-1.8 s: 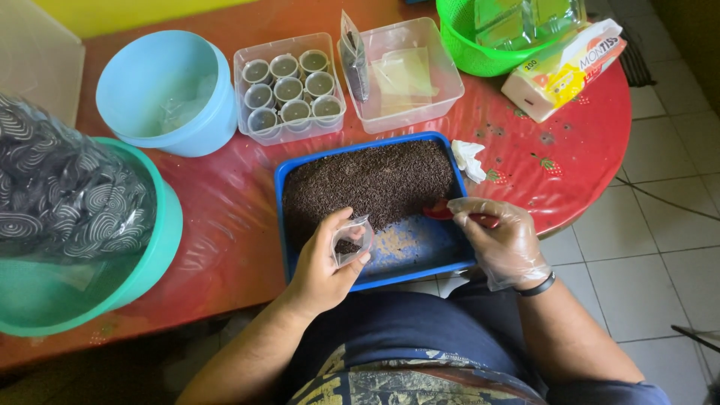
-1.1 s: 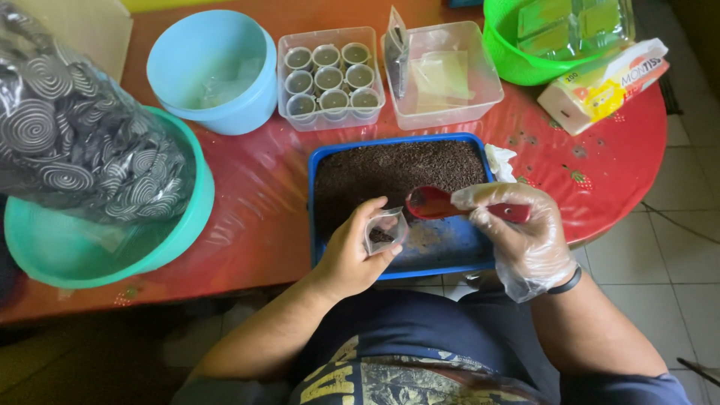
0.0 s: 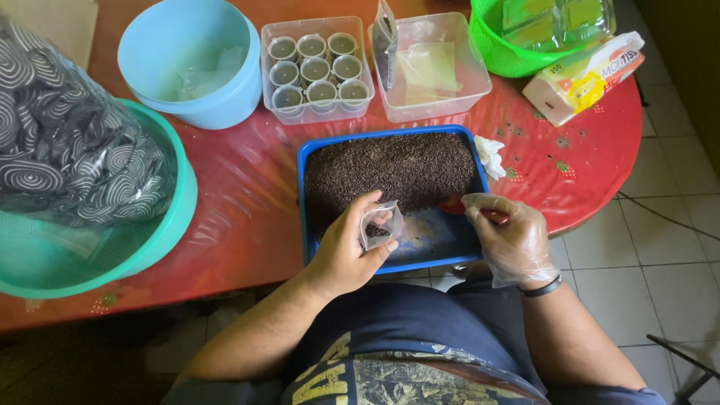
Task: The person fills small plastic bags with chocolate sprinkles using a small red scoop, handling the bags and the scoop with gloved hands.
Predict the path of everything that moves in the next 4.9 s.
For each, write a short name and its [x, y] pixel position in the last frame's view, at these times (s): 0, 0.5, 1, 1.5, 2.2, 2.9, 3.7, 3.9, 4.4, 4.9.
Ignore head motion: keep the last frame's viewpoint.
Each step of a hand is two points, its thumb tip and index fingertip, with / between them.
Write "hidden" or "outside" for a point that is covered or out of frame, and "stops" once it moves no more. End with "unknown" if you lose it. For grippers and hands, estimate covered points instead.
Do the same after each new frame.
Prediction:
small red scoop: [468, 208] [479, 204] [420, 224] [446, 226] [458, 200] [467, 206] [464, 211] [469, 207] [429, 226] [461, 225]
right hand: [465, 207]/[468, 198] [474, 198]/[482, 192] [426, 233]/[424, 237] [446, 230]/[448, 223] [454, 202]/[457, 193] [462, 214]/[469, 206] [460, 213]/[461, 205] [467, 211]/[467, 203] [427, 237]/[428, 237] [460, 226]/[461, 221]

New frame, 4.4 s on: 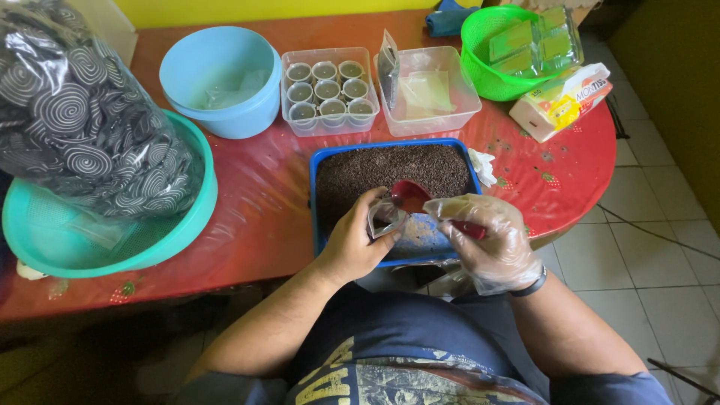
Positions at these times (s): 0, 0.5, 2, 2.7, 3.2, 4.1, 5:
small red scoop: [433, 208] [460, 224] [446, 214] [445, 218] [447, 215] [439, 216] [440, 212]
small clear plastic bag: [386, 219] [388, 218] [383, 216] [379, 214] [373, 217] [392, 233] [399, 228]
left hand: [402, 232]/[386, 187] [403, 230]/[387, 189] [399, 231]/[383, 189] [395, 226]/[381, 188] [390, 219]/[382, 195] [422, 270]/[396, 202] [404, 237]/[409, 218]
right hand: [431, 219]/[432, 217] [459, 224]/[460, 219] [443, 209]/[445, 205] [440, 216]/[441, 209] stops

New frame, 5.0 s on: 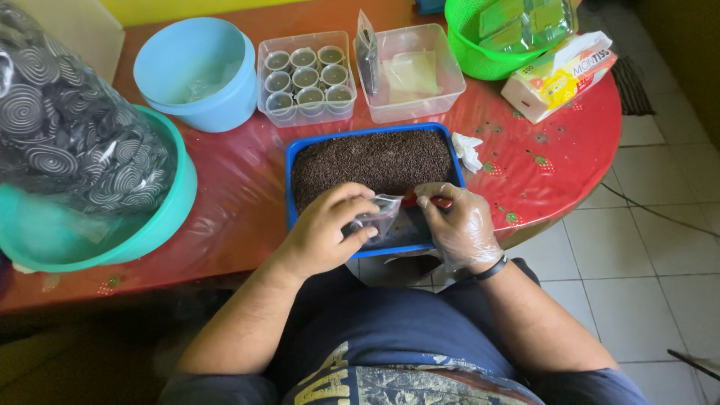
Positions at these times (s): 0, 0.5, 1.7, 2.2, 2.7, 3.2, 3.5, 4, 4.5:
small red scoop: [419, 200] [432, 198] [421, 209] [405, 225] [430, 134] [435, 67] [431, 71] [439, 170] [428, 182]
small clear plastic bag: [377, 217] [388, 235] [385, 226] [394, 229] [386, 215] [373, 207] [373, 207] [395, 206] [378, 214]
left hand: [374, 226]/[377, 207] [380, 240]/[383, 246] [376, 229]/[371, 193] [382, 232]/[375, 198] [380, 218]/[375, 187] [536, 294]/[535, 298] [531, 254]/[531, 238] [396, 202]/[405, 192] [375, 190]/[384, 183]
right hand: [415, 199]/[420, 195] [426, 197]/[429, 191] [427, 214]/[425, 208] [408, 230]/[406, 236] [425, 130]/[432, 127] [433, 66]/[429, 64] [428, 69]/[426, 72] [440, 165]/[441, 164] [427, 177]/[428, 176]

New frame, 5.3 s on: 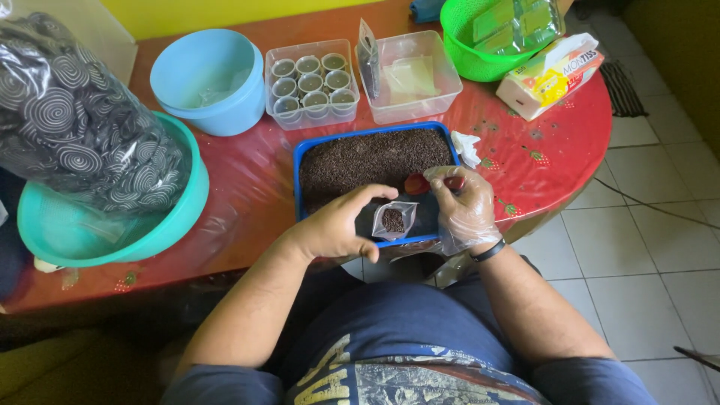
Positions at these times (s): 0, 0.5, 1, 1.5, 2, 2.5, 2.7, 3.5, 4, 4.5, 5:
small red scoop: [432, 183] [428, 188] [426, 187] [438, 187] [445, 183] [452, 176] [435, 181] [416, 200] [445, 195] [448, 185] [455, 173]
small clear plastic bag: [393, 220] [400, 216] [396, 215] [400, 214] [407, 217] [391, 209] [388, 213] [391, 209] [399, 213] [393, 205] [399, 215]
left hand: [382, 265]/[392, 191] [400, 241]/[396, 202] [401, 241]/[397, 199] [410, 235]/[402, 192] [402, 229]/[404, 232] [400, 225]/[387, 207] [397, 223]/[379, 193] [395, 219]/[380, 186] [392, 223]/[406, 218] [392, 217]/[387, 209] [399, 230]/[394, 224]
right hand: [431, 176]/[432, 178] [428, 179]/[426, 181] [422, 181]/[425, 178] [436, 183]/[437, 181] [449, 178]/[453, 174] [467, 172]/[468, 165] [450, 181]/[449, 173] [432, 205]/[424, 211] [448, 186]/[448, 183] [448, 180]/[449, 174] [469, 168]/[471, 162]

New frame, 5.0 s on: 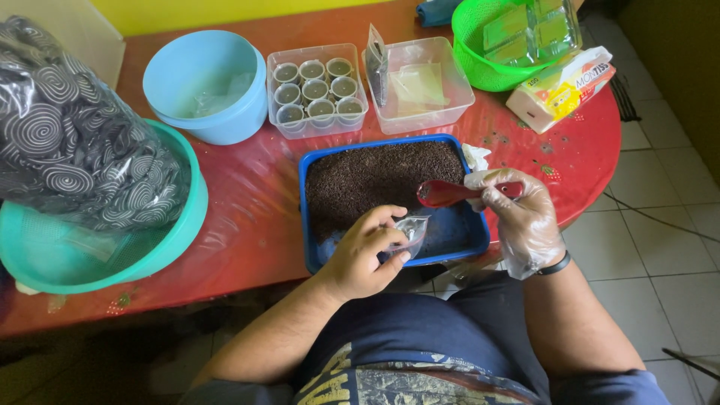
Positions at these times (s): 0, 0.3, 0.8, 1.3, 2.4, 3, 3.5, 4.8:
small red scoop: [466, 192] [452, 202] [450, 205] [435, 202] stops
small clear plastic bag: [407, 236] [401, 236] [399, 236] [410, 230] [398, 220] [404, 223] [402, 219] [390, 215]
left hand: [407, 252]/[402, 245] [402, 247]/[395, 235] [399, 241]/[391, 236] [408, 233]/[399, 235] [400, 254]/[401, 195] [411, 244]/[403, 210] [407, 240]/[404, 215] [391, 196]/[396, 180]
right hand: [481, 188]/[482, 181] [468, 201]/[467, 193] [458, 213]/[457, 207] [442, 198]/[440, 193] [434, 201]/[433, 198] stops

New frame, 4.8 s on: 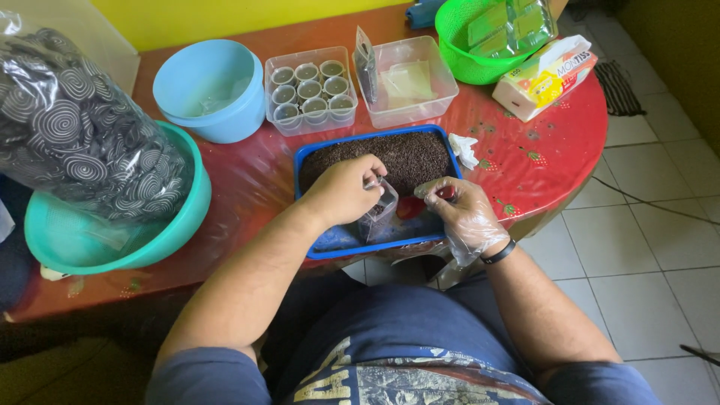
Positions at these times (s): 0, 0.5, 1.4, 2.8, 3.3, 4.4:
small clear plastic bag: [378, 210] [377, 191] [374, 221] [382, 213] stops
left hand: [378, 192]/[383, 177] [361, 176]/[372, 167] [374, 244]/[368, 215] [390, 211]/[389, 210] [378, 239]/[349, 172] [358, 211]/[361, 203]

